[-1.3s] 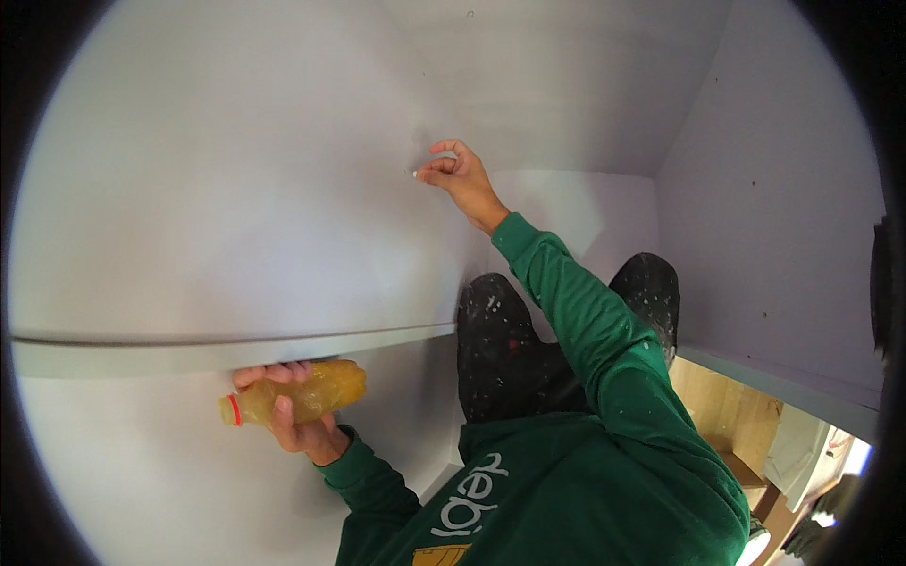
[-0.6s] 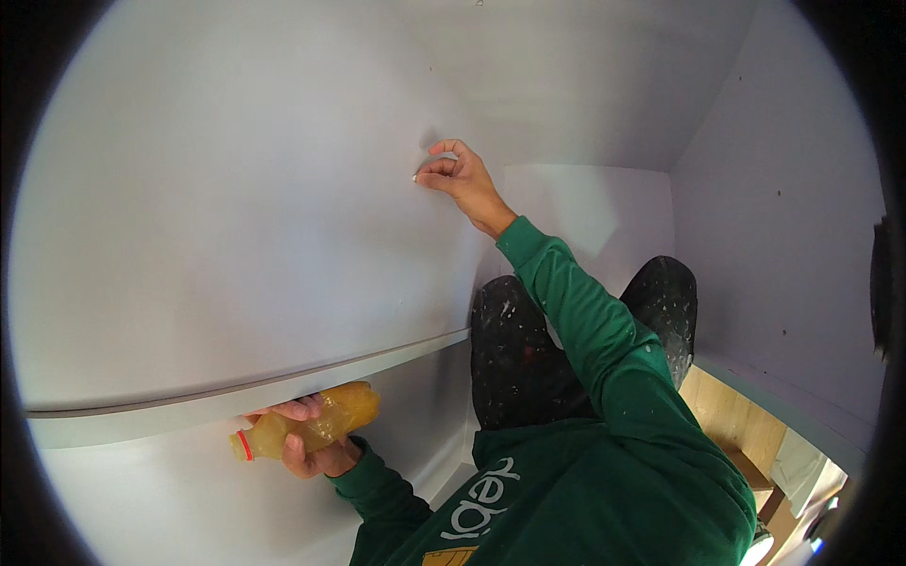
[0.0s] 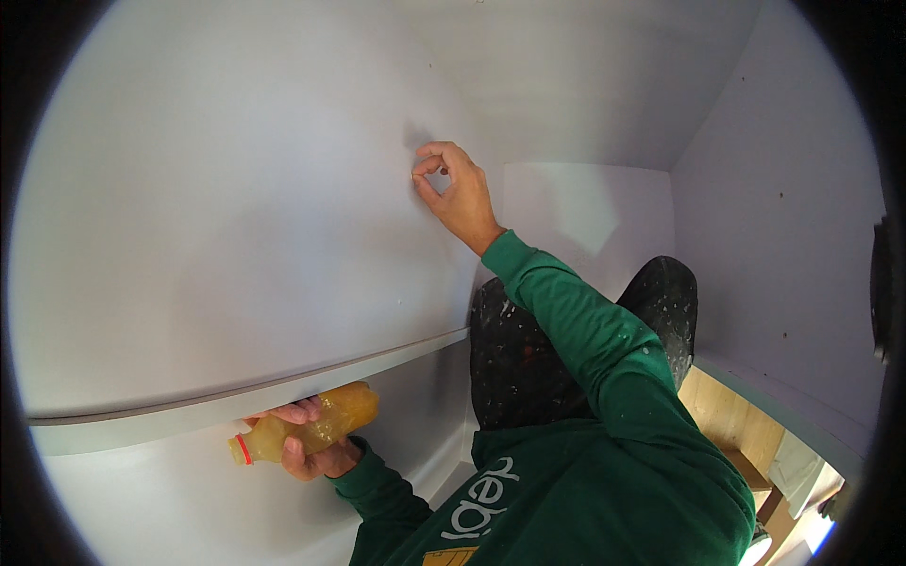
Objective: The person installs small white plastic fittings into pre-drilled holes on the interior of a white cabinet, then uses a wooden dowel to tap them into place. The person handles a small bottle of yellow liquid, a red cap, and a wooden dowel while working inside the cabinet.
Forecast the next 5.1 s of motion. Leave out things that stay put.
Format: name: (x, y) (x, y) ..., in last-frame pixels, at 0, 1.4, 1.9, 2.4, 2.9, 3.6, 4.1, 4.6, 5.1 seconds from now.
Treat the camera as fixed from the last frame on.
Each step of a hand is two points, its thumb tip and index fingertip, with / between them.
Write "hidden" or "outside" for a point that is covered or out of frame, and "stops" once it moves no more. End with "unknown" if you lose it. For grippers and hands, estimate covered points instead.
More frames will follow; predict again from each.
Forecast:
small plastic bottle of yellow liquid: (306, 423) (306, 424) (307, 425) (307, 425) (306, 432) (302, 421) (305, 428) (305, 410) (420, 440)
left hand: (285, 443)/(247, 400) (284, 440)/(245, 396) (283, 441)/(243, 396) (284, 443)/(241, 395) (285, 454)/(248, 410) (281, 435)/(240, 393) (287, 448)/(250, 403) (287, 420)/(254, 385) (411, 416)/(388, 397)
right hand: (419, 176)/(424, 154) (417, 178)/(425, 147) (420, 172)/(424, 157) (416, 174)/(427, 157) (413, 175)/(428, 168) (415, 174)/(423, 165) (414, 175)/(423, 168) (423, 165)/(428, 158) (611, 307)/(609, 296)

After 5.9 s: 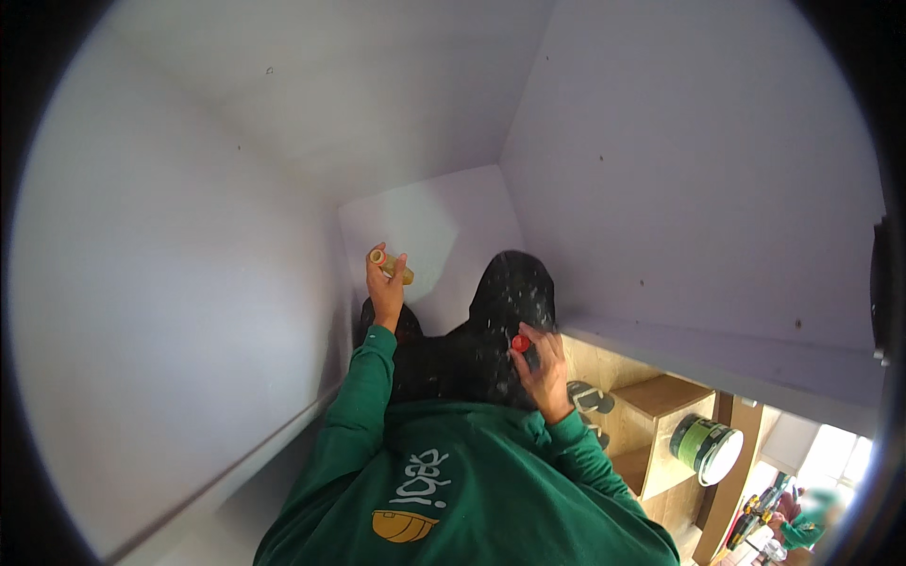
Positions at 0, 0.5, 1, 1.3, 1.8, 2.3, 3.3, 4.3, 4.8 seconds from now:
small plastic bottle of yellow liquid: (392, 266) (428, 200) (425, 211) (431, 211) (445, 234) (445, 234) hidden hidden hidden
red bottle cap: (521, 342) (522, 249) (516, 287) (509, 289) (516, 288) hidden hidden hidden hidden
left hand: (404, 256)/(383, 246) (448, 220)/(429, 199) (449, 234)/(427, 207) (450, 242)/(423, 209) (400, 303)/(381, 289) (427, 281)/(409, 282) (417, 406)/(415, 347) (703, 334)/(685, 314) (739, 385)/(727, 374)
right hand: (515, 353)/(524, 326) (514, 254)/(526, 233) (510, 288)/(517, 270) (503, 294)/(512, 275) (506, 301)/(507, 298) (545, 404)/(554, 393) (818, 430)/(813, 426) (651, 508)/(642, 506) outside

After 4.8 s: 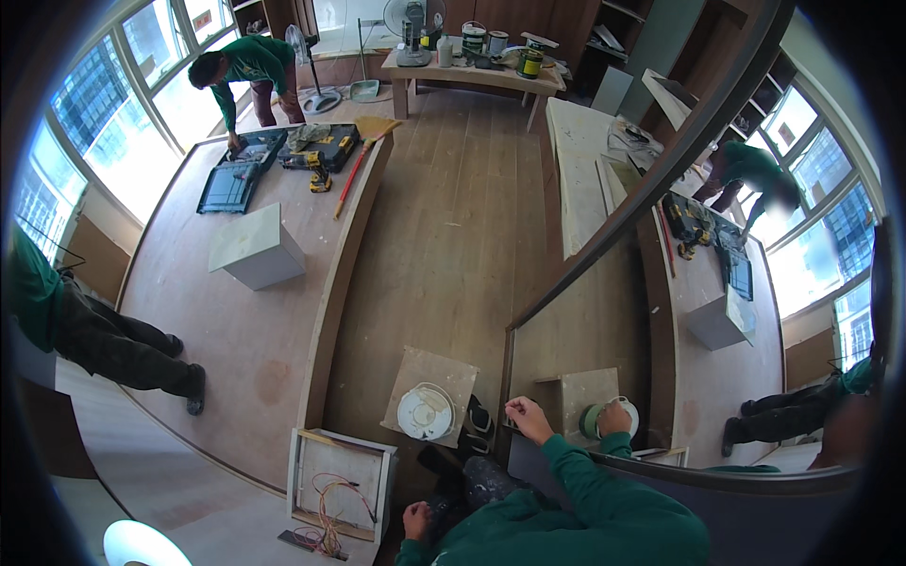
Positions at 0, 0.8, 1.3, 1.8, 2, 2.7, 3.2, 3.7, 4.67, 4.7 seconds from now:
left hand: (422, 501)/(423, 502) (389, 470)/(391, 473) (375, 447)/(380, 451) (374, 390)/(373, 398) (362, 376)/(363, 383) (386, 297)/(381, 308) (429, 180)/(421, 187) (422, 211)/(421, 223) (481, 68)/(479, 73) (486, 67)/(483, 71)
right hand: (506, 406)/(507, 405) (502, 435)/(500, 434) (504, 388)/(507, 392) (522, 362)/(520, 366) (516, 376)/(515, 382) (495, 261)/(497, 272) (491, 209)/(494, 217) (498, 144)/(500, 151) (515, 67)/(515, 68) (516, 67)/(515, 68)

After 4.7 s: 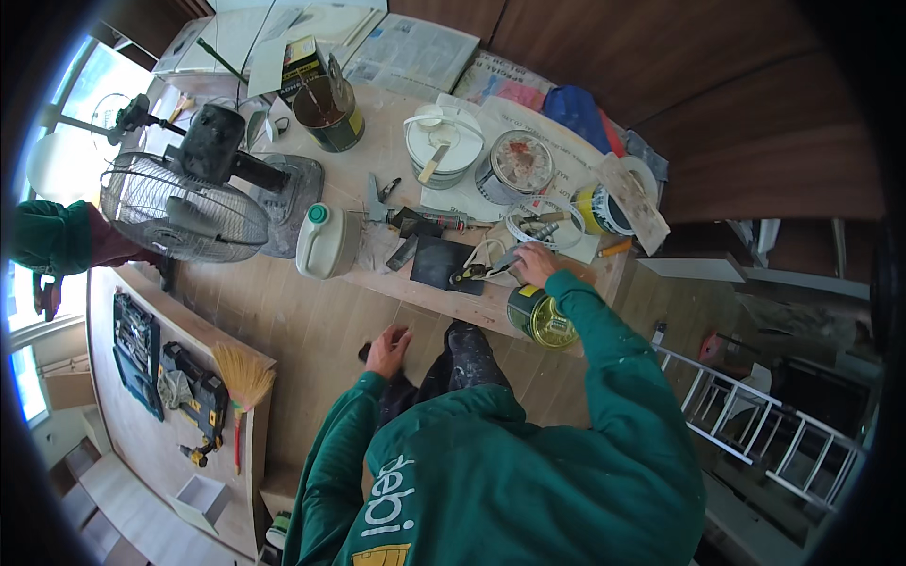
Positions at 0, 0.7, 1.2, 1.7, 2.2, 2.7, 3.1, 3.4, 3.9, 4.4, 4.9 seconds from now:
metal file with wooden dowel handle: hidden (539, 202) (539, 202) (539, 202) (539, 202) (539, 202) (539, 202) (539, 202) (539, 202) (546, 207) (560, 196)
grey utility knife: (505, 260) (571, 245) (578, 272) stops
beige cloth tool bag: (493, 250) (509, 241) (513, 243) (519, 238) (516, 238) (510, 235) (508, 239) (513, 240) (520, 240) (521, 239) (512, 243)
left hand: (409, 336)/(405, 330) (477, 257)/(481, 248) (476, 227)/(469, 244) (498, 229)/(488, 226) (492, 218)/(481, 223) (490, 245)/(480, 250) (501, 319)/(502, 312) (491, 290)/(490, 281) (498, 244)/(499, 212) (496, 247)/(494, 220) (523, 271)/(500, 247)
right hand: (515, 267)/(516, 256) (580, 253)/(580, 237) (588, 284)/(592, 278) (534, 262)/(532, 254) (552, 267)/(553, 266) (542, 247)/(545, 246) (525, 238)/(526, 216) (568, 238)/(565, 250) (561, 224)/(552, 208) (561, 219)/(559, 211) (583, 229)/(586, 218)

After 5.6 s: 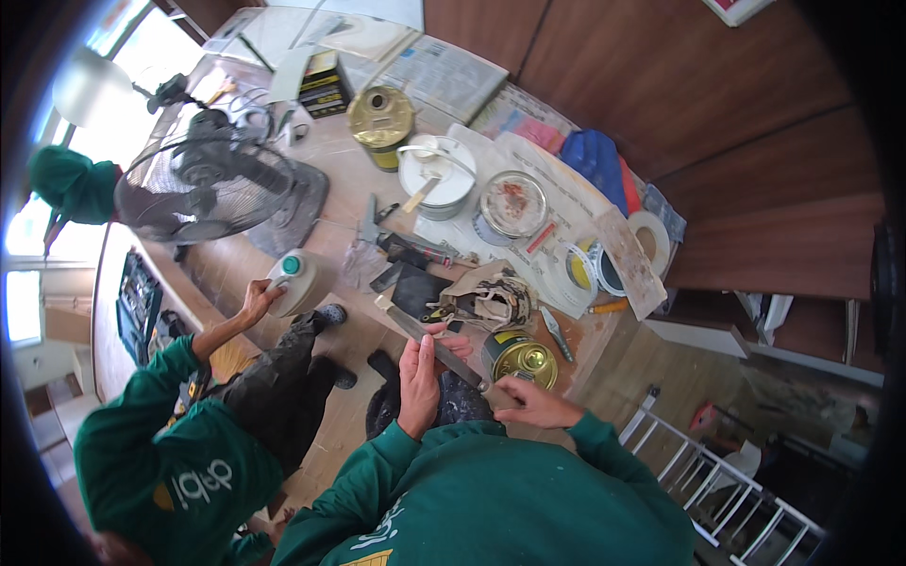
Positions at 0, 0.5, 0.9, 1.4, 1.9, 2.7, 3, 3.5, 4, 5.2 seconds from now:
metal file with wooden dowel handle: (442, 354) (403, 488) outside outside outside outside outside outside outside outside
left hand: (427, 338)/(444, 322) (373, 474)/(357, 443) (342, 553)/(349, 546) outside/(306, 555) outside outside outside outside outside outside
right hand: (494, 415)/(491, 393) (385, 471)/(379, 457) outside/(340, 565) outside outside outside outside outside outside outside

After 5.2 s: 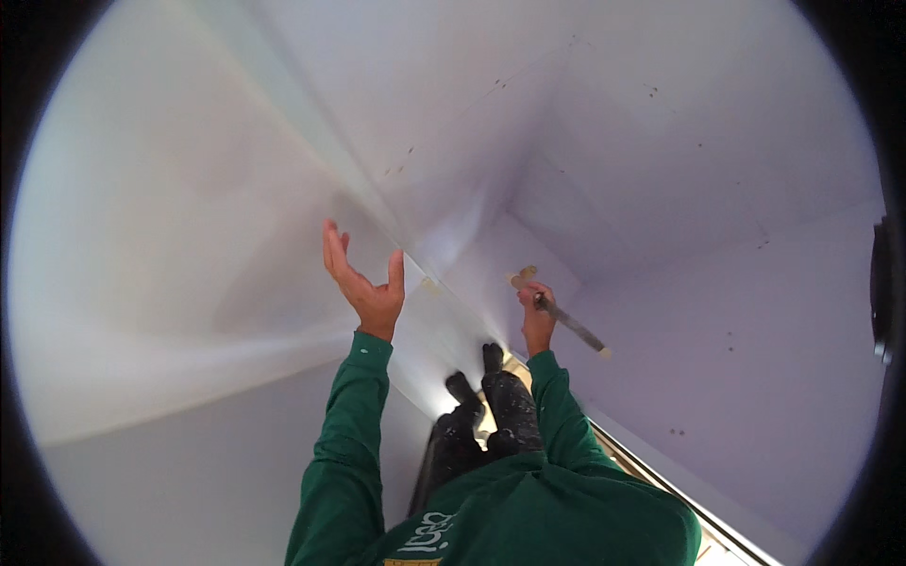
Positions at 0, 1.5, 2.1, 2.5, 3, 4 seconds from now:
metal file with wooden dowel handle: (558, 313) (550, 263) (542, 257) (548, 264) stops
left hand: (397, 249)/(333, 227) (332, 282)/(308, 240) (372, 282)/(299, 251) (399, 281)/(310, 247) (411, 278)/(311, 246) (393, 281)/(288, 249)
right hand: (525, 291)/(529, 285) (529, 243)/(531, 236) (519, 237)/(520, 230) (524, 238)/(527, 232) stops

